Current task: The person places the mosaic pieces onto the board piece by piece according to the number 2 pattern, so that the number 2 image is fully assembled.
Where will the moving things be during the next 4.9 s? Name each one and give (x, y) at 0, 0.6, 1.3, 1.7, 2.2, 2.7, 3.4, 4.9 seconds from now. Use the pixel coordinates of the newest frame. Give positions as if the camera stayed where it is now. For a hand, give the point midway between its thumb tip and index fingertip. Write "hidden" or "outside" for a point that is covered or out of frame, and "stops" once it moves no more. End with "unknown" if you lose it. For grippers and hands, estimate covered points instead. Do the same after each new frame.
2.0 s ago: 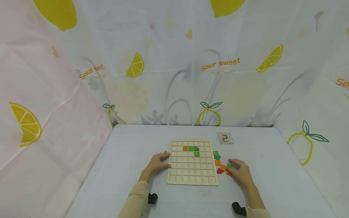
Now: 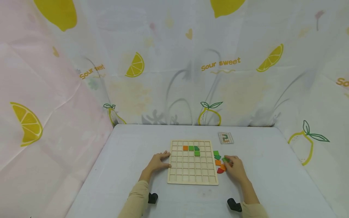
dark green quarter-circle tile: (218, 157) (219, 156) (223, 157) (224, 155) (225, 155) (222, 154) (224, 154) (226, 156)
right hand: (222, 161) (215, 156) (221, 158) (221, 157) (220, 156) (218, 154) (219, 155) (221, 156)

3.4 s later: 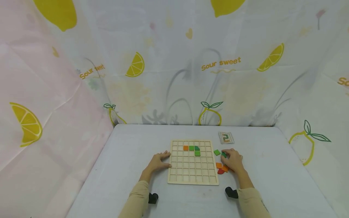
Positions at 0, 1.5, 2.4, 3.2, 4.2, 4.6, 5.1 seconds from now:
dark green quarter-circle tile: (224, 154) (227, 156) (227, 156) (225, 156) (226, 156) (219, 153) (202, 155)
right hand: (220, 155) (222, 156) (222, 157) (223, 158) (223, 158) (214, 154) (200, 156)

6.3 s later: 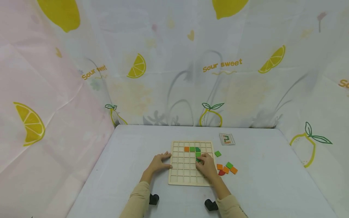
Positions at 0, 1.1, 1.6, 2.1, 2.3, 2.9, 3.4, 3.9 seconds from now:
right hand: (194, 161) (194, 161) (194, 161) (195, 161) (195, 161) (196, 161) (213, 154) (215, 155)

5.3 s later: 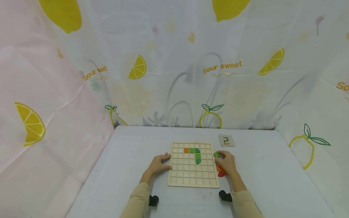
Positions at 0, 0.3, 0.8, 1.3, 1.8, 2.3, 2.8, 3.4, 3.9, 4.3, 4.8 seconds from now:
light green square tile: (217, 154) (211, 153) (201, 156) (193, 161) stops
right hand: (214, 156) (209, 155) (199, 158) (190, 162) (189, 164) (189, 162) (191, 162) (212, 160) (228, 165) (223, 169) (223, 173)

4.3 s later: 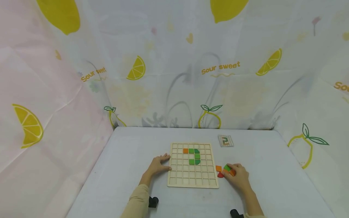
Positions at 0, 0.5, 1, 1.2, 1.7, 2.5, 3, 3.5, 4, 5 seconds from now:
light green square tile: (227, 168) (226, 168) (225, 166) (224, 164) (223, 160) stops
red quarter-circle tile: (220, 175) (220, 175) (221, 174) (220, 171) (219, 164) stops
orange square tile: (219, 168) (219, 168) (219, 168) (218, 165) (216, 157) stops
right hand: (223, 169) (222, 174) (221, 174) (219, 171) (216, 165) (216, 166) stops

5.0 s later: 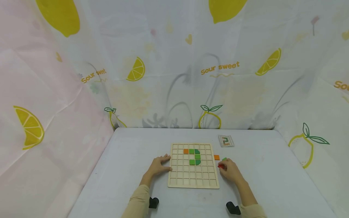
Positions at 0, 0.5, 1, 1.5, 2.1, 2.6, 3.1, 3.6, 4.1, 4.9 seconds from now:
red quarter-circle tile: (221, 166) (221, 167) (209, 157) (189, 156) (186, 161) stops
right hand: (217, 168) (220, 169) (206, 160) (188, 159) (184, 164) stops

